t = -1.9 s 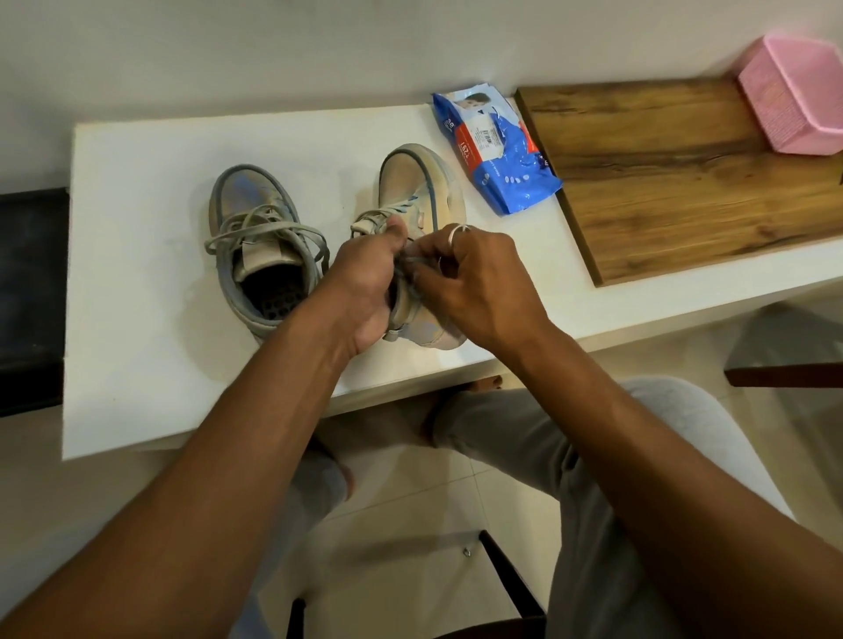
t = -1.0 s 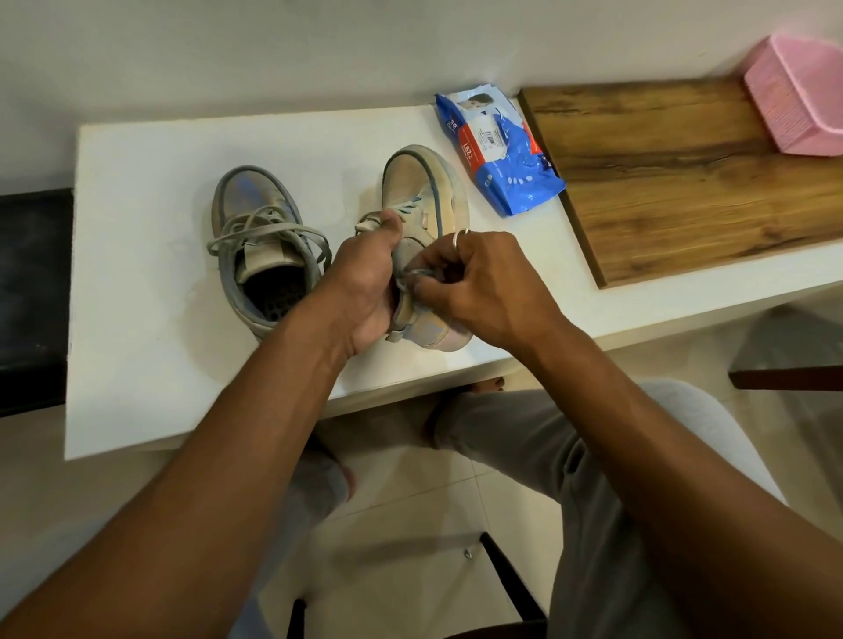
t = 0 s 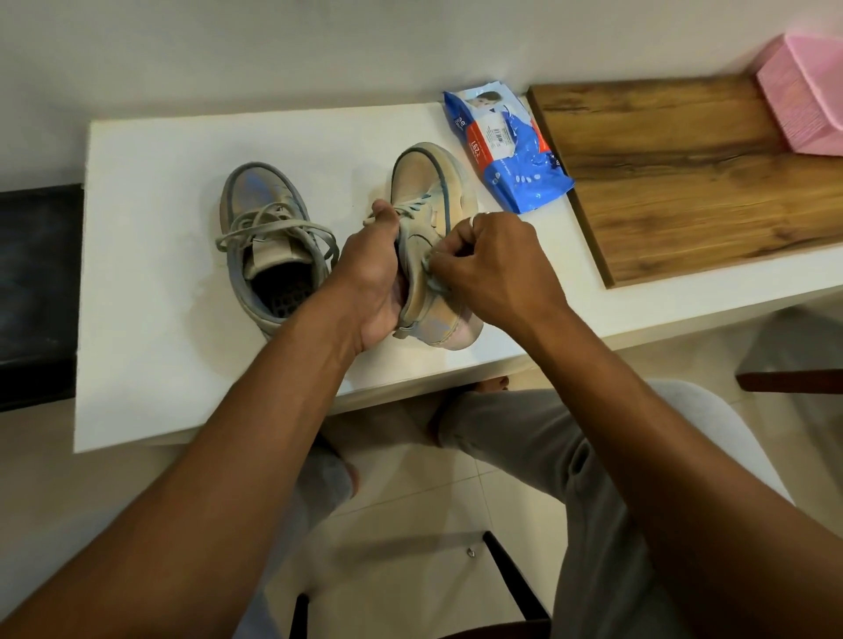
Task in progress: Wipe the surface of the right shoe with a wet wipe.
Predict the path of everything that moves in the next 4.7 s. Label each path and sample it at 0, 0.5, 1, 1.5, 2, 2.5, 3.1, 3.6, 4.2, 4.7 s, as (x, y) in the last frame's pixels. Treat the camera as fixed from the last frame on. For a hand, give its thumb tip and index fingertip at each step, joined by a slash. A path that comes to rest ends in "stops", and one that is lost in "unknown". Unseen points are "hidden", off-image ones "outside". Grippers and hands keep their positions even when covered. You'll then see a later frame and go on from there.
small crumpled wet wipe: (431, 270) (430, 247) (465, 272) (453, 281) (424, 318) (446, 289) (452, 282) (446, 213) (439, 190) (438, 189)
left hand: (382, 201)/(437, 219) (383, 203)/(435, 220) (449, 243)/(438, 243) (430, 241)/(421, 253) (436, 236)/(426, 255) (439, 242)/(432, 262) (439, 245)/(426, 254) (445, 259)/(433, 250) (445, 259)/(432, 246) (437, 253)/(427, 247)
right hand: (442, 254)/(441, 266) (434, 246)/(430, 242) (467, 265)/(464, 254) (457, 284)/(449, 261) (434, 315)/(416, 299) (458, 289)/(446, 281) (461, 276)/(453, 271) (458, 210)/(452, 204) (447, 176)/(443, 176) (438, 180)/(445, 176)

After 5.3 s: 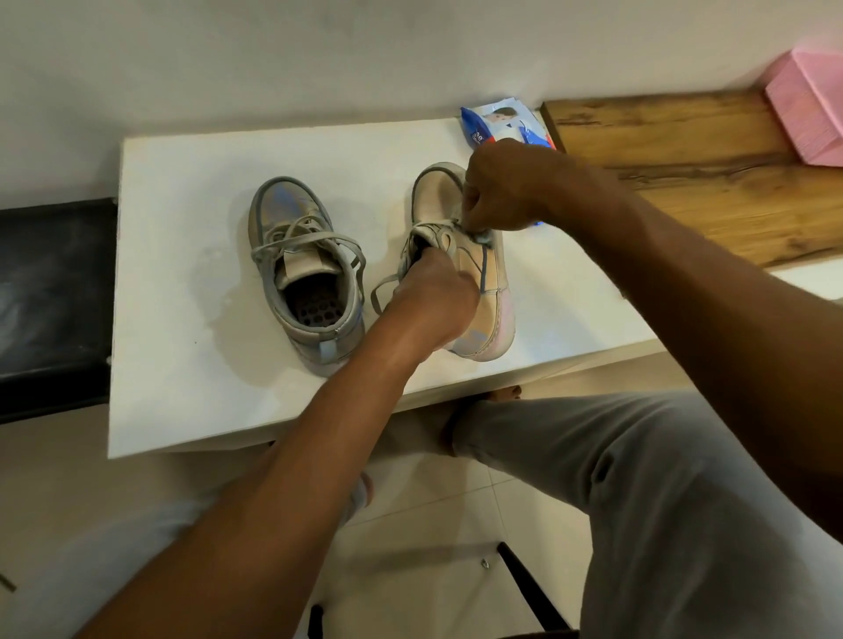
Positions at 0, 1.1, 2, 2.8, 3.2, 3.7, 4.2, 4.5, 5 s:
beige lace-up sneaker: (460, 258) (462, 261) (465, 260) (455, 255) (454, 256) (455, 260) (463, 205) stops
small crumpled wet wipe: (477, 233) hidden hidden (479, 254) (479, 285) (495, 322) (515, 255) (486, 253) (508, 230)
left hand: (461, 271)/(448, 269) (470, 272)/(454, 273) (471, 269)/(456, 261) (465, 249)/(454, 259) (459, 249)/(454, 258) (481, 259)/(453, 270) (503, 232)/(498, 228) (464, 208)/(485, 208) (456, 194)/(473, 194)
right hand: (466, 212)/(475, 201) (459, 201)/(466, 190) (460, 198)/(466, 186) (486, 256)/(484, 255) (483, 273)/(479, 270) (508, 318)/(506, 313) (531, 265)/(527, 239) (497, 267)/(495, 242) (519, 245)/(522, 218)

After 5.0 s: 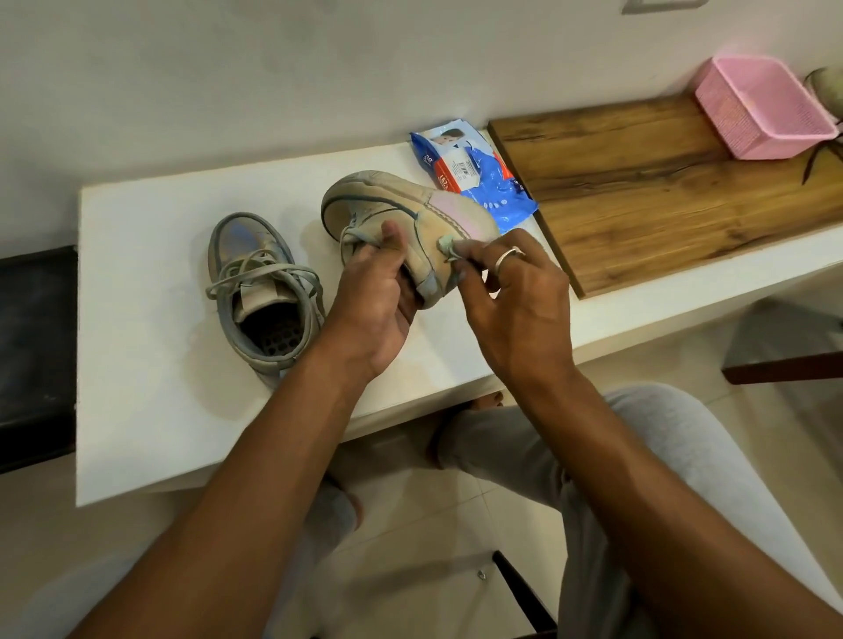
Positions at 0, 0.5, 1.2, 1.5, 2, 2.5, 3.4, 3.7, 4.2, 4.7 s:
beige lace-up sneaker: (408, 224) (405, 217) (404, 214) (405, 215) (407, 223) (408, 229) (407, 243) (409, 244) (406, 243) (411, 229)
small crumpled wet wipe: (449, 248) (424, 257) (446, 233) (446, 230) (424, 256) (447, 254) (446, 261) (449, 261) (452, 258) (451, 252)
left hand: (397, 219)/(417, 216) (379, 211)/(407, 212) (368, 206)/(401, 203) (372, 208)/(404, 207) (402, 231)/(432, 228) (411, 239)/(438, 233) (428, 260)/(453, 262) (433, 265)/(448, 261) (424, 258)/(444, 255) (403, 238)/(426, 233)
right hand: (460, 260)/(462, 235) (441, 269)/(442, 246) (466, 245)/(466, 227) (465, 242)/(466, 222) (442, 258)/(437, 244) (456, 253)/(454, 242) (452, 258)/(446, 258) (456, 257)/(450, 253) (463, 259)/(458, 252) (465, 260)/(466, 242)

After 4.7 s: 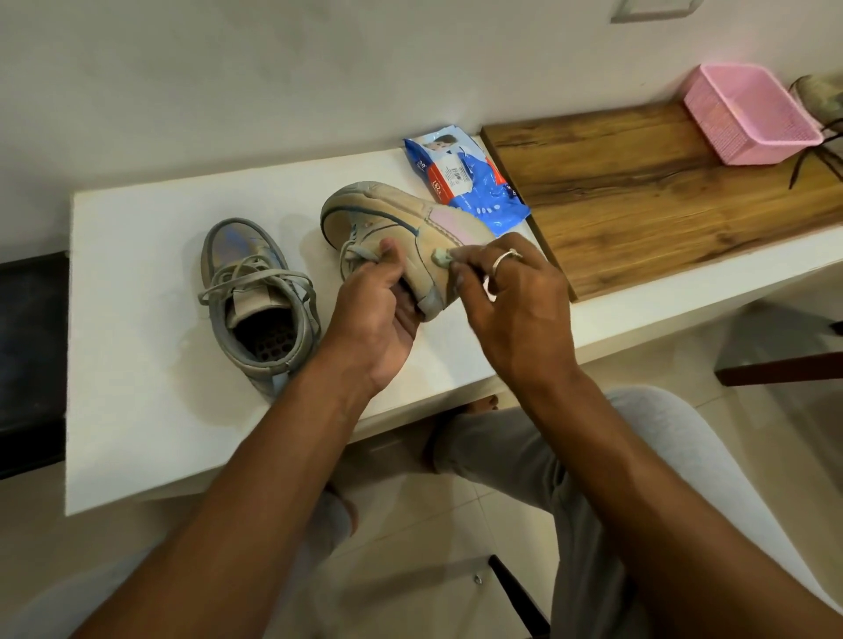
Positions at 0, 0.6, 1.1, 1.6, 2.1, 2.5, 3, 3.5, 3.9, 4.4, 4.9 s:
beige lace-up sneaker: (403, 235) (405, 223) (429, 235) (445, 202) (423, 188) (416, 186) (403, 184) (395, 177) (392, 172) (380, 179) (377, 187)
small crumpled wet wipe: (443, 257) (455, 245) (474, 206) (449, 226) (435, 221) (411, 226) (405, 223) (393, 225) (398, 198) (385, 203) (409, 141)
left hand: (395, 244)/(418, 238) (371, 220)/(400, 214) (467, 237)/(477, 225) (401, 195)/(434, 202) (363, 190)/(418, 192) (360, 190)/(412, 192) (350, 188)/(400, 187) (340, 183)/(393, 186) (377, 185)/(403, 183) (361, 199)/(375, 190) (388, 184)/(384, 172)
right hand: (457, 265)/(458, 247) (466, 259)/(471, 242) (497, 213)/(502, 194) (477, 231)/(478, 212) (463, 224)/(460, 207) (442, 229)/(439, 211) (436, 230)/(433, 212) (426, 224)/(422, 208) (432, 184)/(427, 171) (421, 197)/(416, 182) (444, 139)/(432, 126)

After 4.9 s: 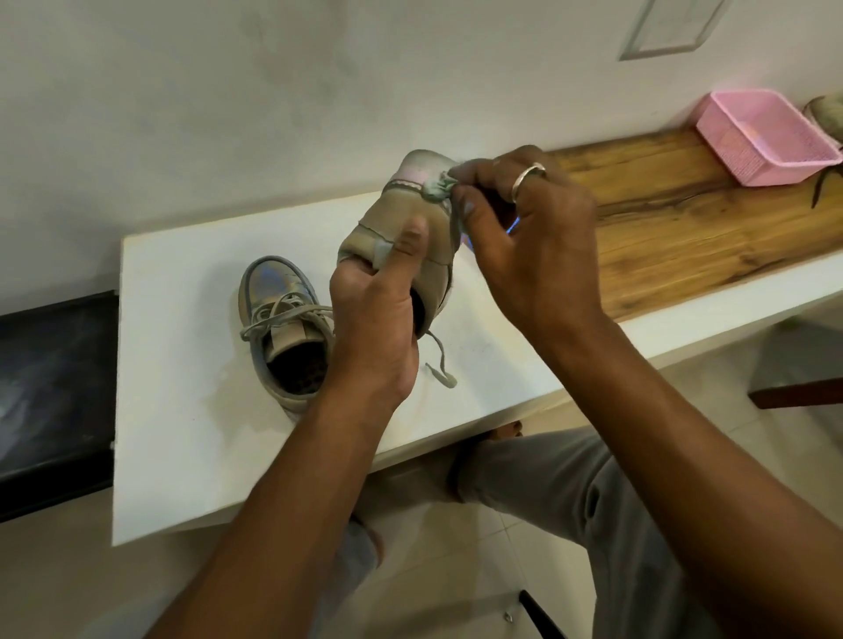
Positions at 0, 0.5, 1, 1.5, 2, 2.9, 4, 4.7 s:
beige lace-up sneaker: (408, 229) (394, 230) (406, 235) (381, 218) (375, 224) (362, 225) (361, 221) (354, 230)
small crumpled wet wipe: (439, 188) (417, 189) (436, 199) (392, 231) (401, 249) (400, 248) (365, 289) (389, 313)
left hand: (419, 228)/(415, 215) (411, 229)/(394, 212) (422, 239)/(411, 225) (356, 214)/(383, 220) (327, 227)/(373, 214) (315, 227)/(354, 209) (317, 231)/(369, 204) (304, 233)/(337, 203)
right hand: (472, 186)/(460, 174) (446, 173)/(437, 171) (472, 199)/(466, 187) (425, 237)/(421, 220) (429, 249)/(423, 235) (413, 253)/(415, 238) (389, 291)/(383, 275) (395, 314)/(393, 304)

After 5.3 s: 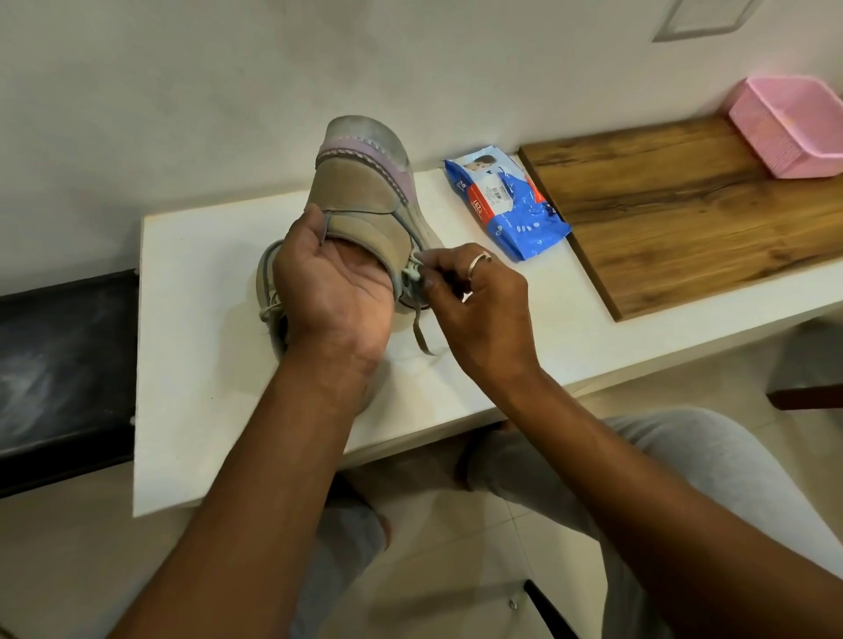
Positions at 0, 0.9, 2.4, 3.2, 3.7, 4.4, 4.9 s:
beige lace-up sneaker: (369, 211) (397, 194) (393, 195) (388, 205) (385, 208) (376, 207) (362, 212)
small crumpled wet wipe: (414, 267) (385, 239) (397, 220) (411, 220) (443, 238) (433, 260) (411, 245)
left hand: (321, 216)/(351, 186) (364, 215)/(418, 203) (372, 218)/(424, 205) (362, 219)/(415, 193) (352, 215)/(388, 184) (332, 217)/(366, 186) (408, 258)/(402, 246)
right hand: (428, 273)/(422, 251) (411, 226)/(405, 209) (430, 202)/(417, 188) (432, 207)/(416, 190) (452, 230)/(442, 220) (440, 253)/(432, 242) (419, 250)/(413, 234)

